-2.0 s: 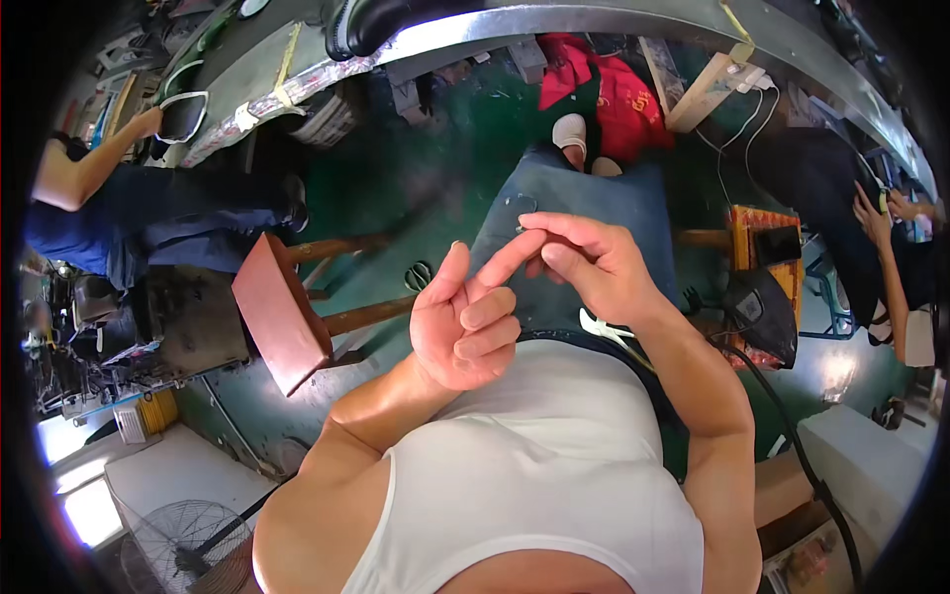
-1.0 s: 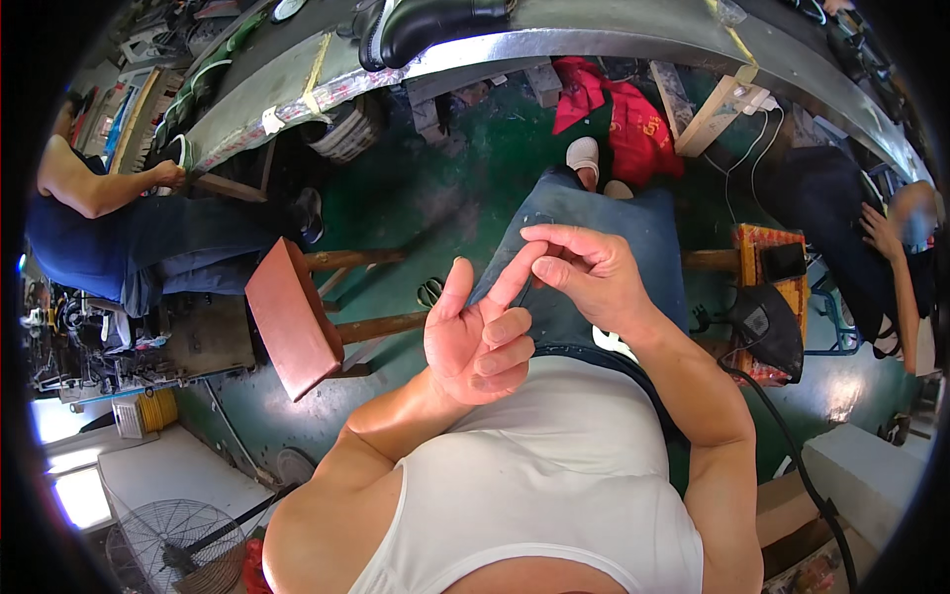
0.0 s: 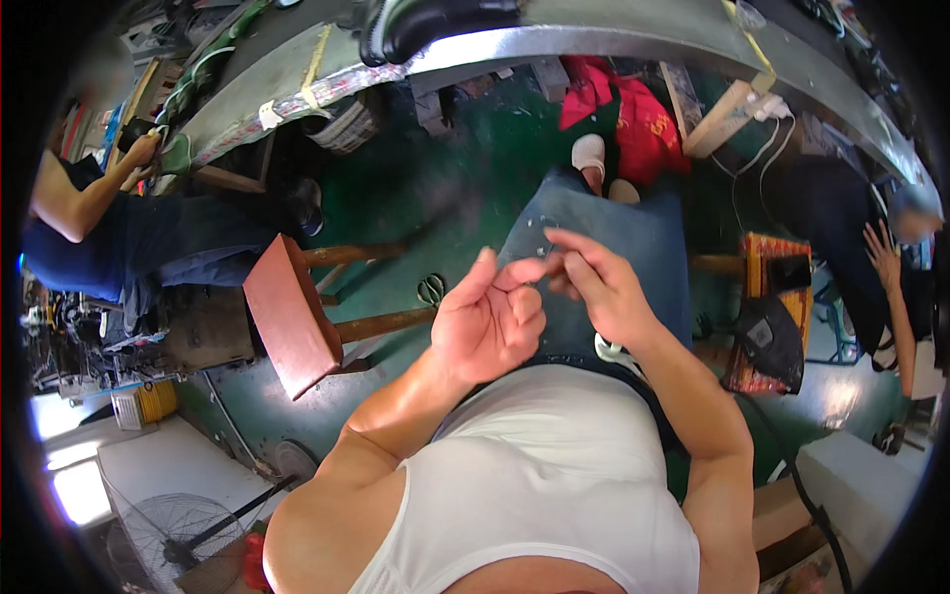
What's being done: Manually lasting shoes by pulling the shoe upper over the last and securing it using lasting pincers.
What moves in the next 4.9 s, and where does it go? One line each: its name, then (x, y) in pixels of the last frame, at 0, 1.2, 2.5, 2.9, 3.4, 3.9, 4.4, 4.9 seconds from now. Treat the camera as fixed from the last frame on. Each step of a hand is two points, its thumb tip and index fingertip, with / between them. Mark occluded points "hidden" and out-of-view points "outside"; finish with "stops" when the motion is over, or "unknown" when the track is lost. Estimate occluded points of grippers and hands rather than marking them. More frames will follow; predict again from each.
black shoe on last with white insole: (436, 22) (506, 65) (590, 250) (573, 257) (584, 245) (597, 241) (604, 231) (606, 234)
metal lasting pincers: (619, 355) (682, 338) (596, 160) (598, 155) (609, 144) (619, 150) (645, 174) (655, 288)
left hand: (479, 251)/(544, 243) (505, 130)/(494, 121) (574, 195)/(563, 175) (576, 212)/(565, 199) (579, 201)/(564, 186) (597, 202)/(594, 185) (595, 203)/(590, 160) (591, 233)/(588, 175)
right hand: (567, 259)/(547, 241) (692, 346)/(680, 352) (594, 212)/(608, 184) (595, 214)/(608, 192) (603, 206)/(617, 185) (614, 213)/(625, 190) (622, 215)/(631, 195) (655, 329)/(647, 315)

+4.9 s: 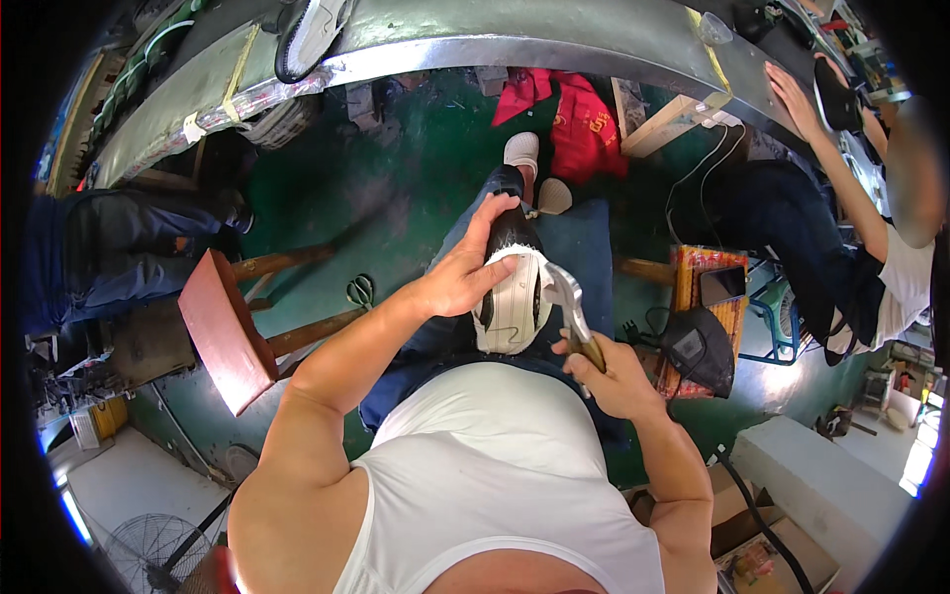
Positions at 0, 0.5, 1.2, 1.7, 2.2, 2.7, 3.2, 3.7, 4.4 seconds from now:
black shoe on last with white insole: (512, 294) (510, 294) (517, 294) (554, 285) (564, 291) (568, 292) (552, 281) stops
metal lasting pincers: (574, 316) (550, 281) (585, 289) (592, 330) (576, 342) (577, 327) (558, 308) (571, 293) (589, 251)
left hand: (509, 260)/(510, 198) (502, 251)/(512, 211) (517, 247)/(523, 211) (529, 312)/(518, 260) (540, 337)/(525, 263) (543, 339)/(524, 273) (511, 264)/(517, 267) (527, 273)/(521, 256) (544, 302)/(551, 262)
right hand: (574, 354)/(568, 337) (555, 314)/(555, 308) (571, 335)/(569, 338) (596, 370)/(597, 356) (598, 371)/(601, 345) (604, 351)/(603, 330) (571, 336)/(576, 325) (590, 325)/(596, 300) (597, 284)/(600, 290)

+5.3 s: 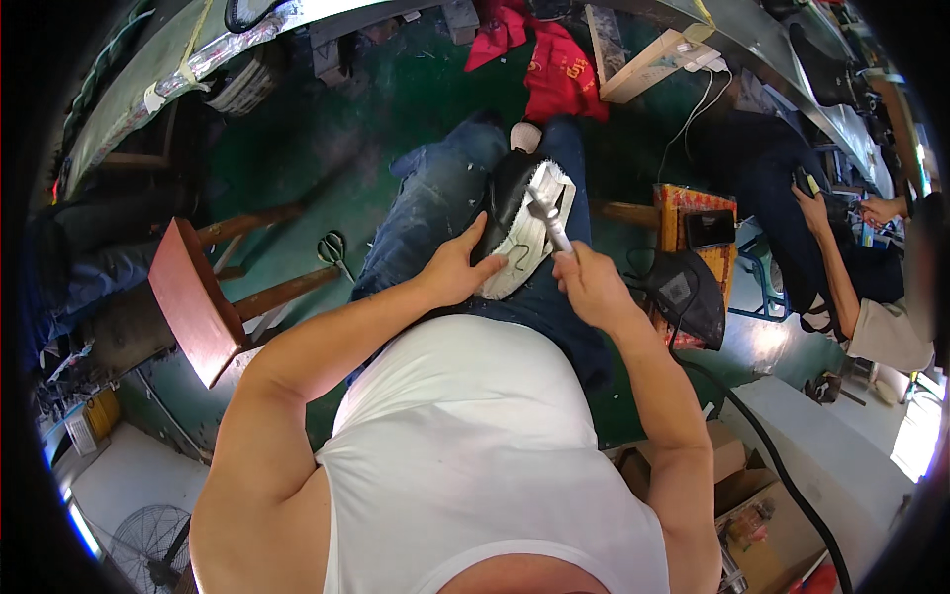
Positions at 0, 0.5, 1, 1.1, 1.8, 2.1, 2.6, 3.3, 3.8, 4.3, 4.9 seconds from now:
black shoe on last with white insole: (527, 223) (525, 177) (511, 218) (520, 218) (533, 228) (544, 229) (546, 229) (528, 204) (530, 209) stops
metal lasting pincers: (555, 232) (609, 269) (585, 247) (567, 246) (563, 249) (578, 261) (581, 260) (540, 242) (560, 218) (602, 209) (559, 206)
left hand: (500, 259)/(477, 210) (515, 196)/(522, 107) (547, 143)/(543, 173) (520, 144)/(535, 171) (505, 199)/(519, 194) (524, 236)/(521, 199) (528, 241)/(521, 203) (517, 203)/(497, 171) (520, 212)/(498, 173) (529, 218)/(509, 176) (532, 218)/(506, 173)
right hand: (552, 258)/(568, 274) (595, 290)/(588, 294) (571, 272)/(562, 273) (562, 270)/(557, 271) (572, 287)/(574, 274) (593, 306)/(591, 274) (605, 302)/(603, 265) (533, 269)/(539, 267) (555, 243)/(559, 252) (595, 228)/(591, 248) (570, 218)/(583, 228)

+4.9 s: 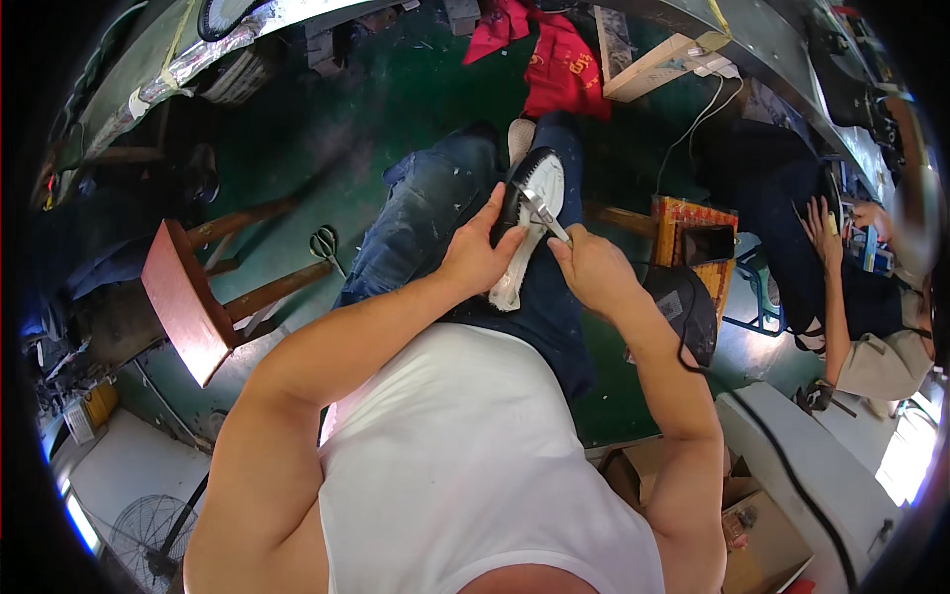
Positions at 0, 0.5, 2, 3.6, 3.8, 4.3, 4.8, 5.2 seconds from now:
black shoe on last with white insole: (525, 226) (526, 227) outside outside hidden hidden hidden hidden
black shoe on last with white insole: (226, 15) (226, 15) (226, 15) (460, 239) (489, 249) (478, 279) (431, 304) (423, 283)
metal lasting pincers: (549, 221) (541, 242) (566, 270) (570, 257) (582, 264) (533, 284) (524, 280) (507, 247)
left hand: (521, 232)/(496, 182) (519, 243)/(494, 188) outside (470, 239)/(438, 200) (482, 214)/(447, 203) (496, 215)/(499, 152) (464, 223)/(473, 169) (459, 213)/(467, 163)
right hand: (560, 235)/(574, 244) (543, 265)/(562, 268) (571, 278)/(556, 293) (580, 268)/(559, 283) (567, 296)/(565, 288) (534, 333)/(536, 299) (521, 311)/(508, 311) (511, 284)/(516, 267)

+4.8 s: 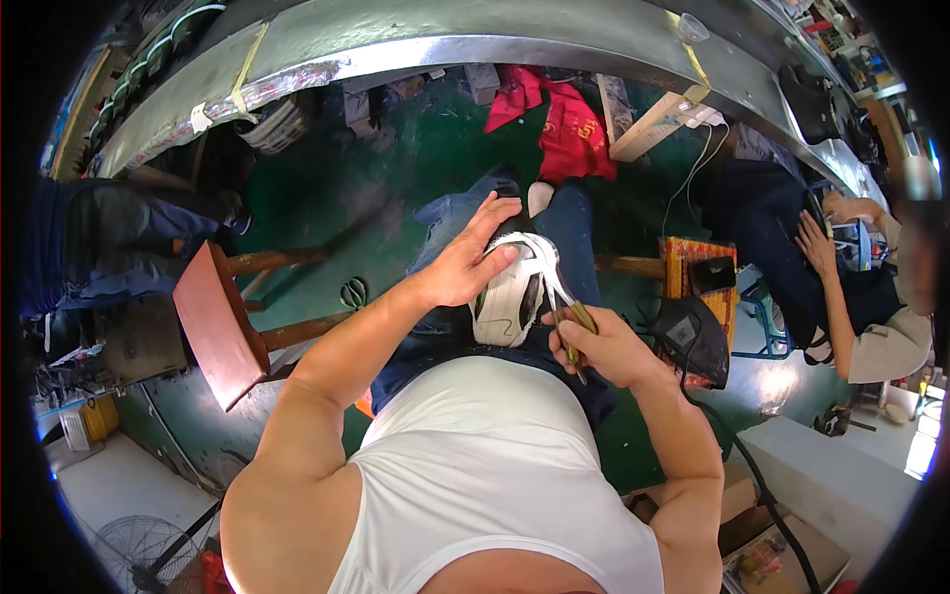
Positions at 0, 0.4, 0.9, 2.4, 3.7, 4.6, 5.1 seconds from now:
black shoe on last with white insole: (511, 285) (502, 280) (508, 279) (559, 271) stops
metal lasting pincers: (563, 300) (541, 282) (580, 263) (591, 310) (590, 304) (605, 302) (603, 286)
left hand: (511, 253)/(518, 210) (504, 248)/(511, 206) (509, 239)/(514, 199) (542, 253)/(538, 230) (539, 281)/(530, 278) (547, 285)/(533, 285) (540, 244)/(536, 240)
right hand: (561, 326)/(549, 329) (546, 314)/(550, 300) (564, 307)/(558, 303) (592, 338)/(583, 334) (598, 332)/(602, 321) (622, 333)/(611, 324) (611, 306)/(616, 321)

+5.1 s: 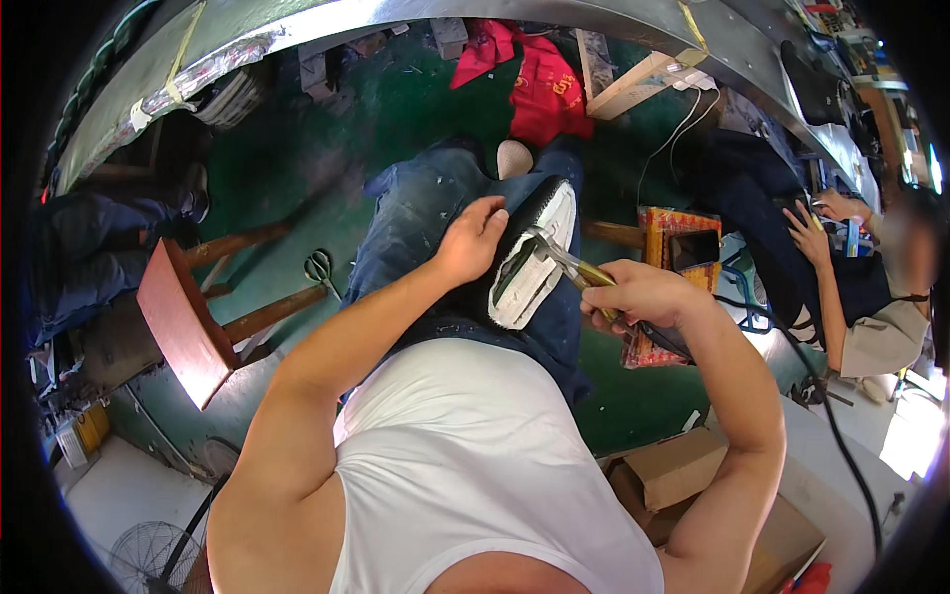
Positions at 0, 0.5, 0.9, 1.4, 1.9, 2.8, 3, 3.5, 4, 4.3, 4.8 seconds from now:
black shoe on last with white insole: (531, 252) (511, 236) (521, 233) (528, 240) (517, 240) (525, 237) (524, 238) (520, 234) (509, 224) (510, 238) (470, 243)
metal lasting pincers: (574, 267) (526, 261) (541, 266) (571, 203) (548, 214) (548, 295) (549, 292) (541, 256) (576, 294) (581, 293) (565, 295)
left hand: (505, 216)/(501, 210) (495, 213)/(493, 207) (523, 225)/(494, 194) (533, 239)/(492, 201) (528, 240)/(482, 203) (514, 266)/(476, 215) (514, 274)/(478, 219) (513, 269)/(473, 216) (525, 155)/(529, 180) (420, 182)/(487, 210) (468, 264)/(471, 249)
right hand: (583, 291)/(589, 306) (522, 290)/(532, 287) (539, 298)/(541, 298) (581, 230)/(578, 246) (566, 229)/(575, 242) (564, 312)/(564, 330) (570, 310)/(570, 330) (550, 286)/(560, 296) (584, 305)/(560, 317) (590, 299)/(566, 313) (557, 327)/(561, 318)

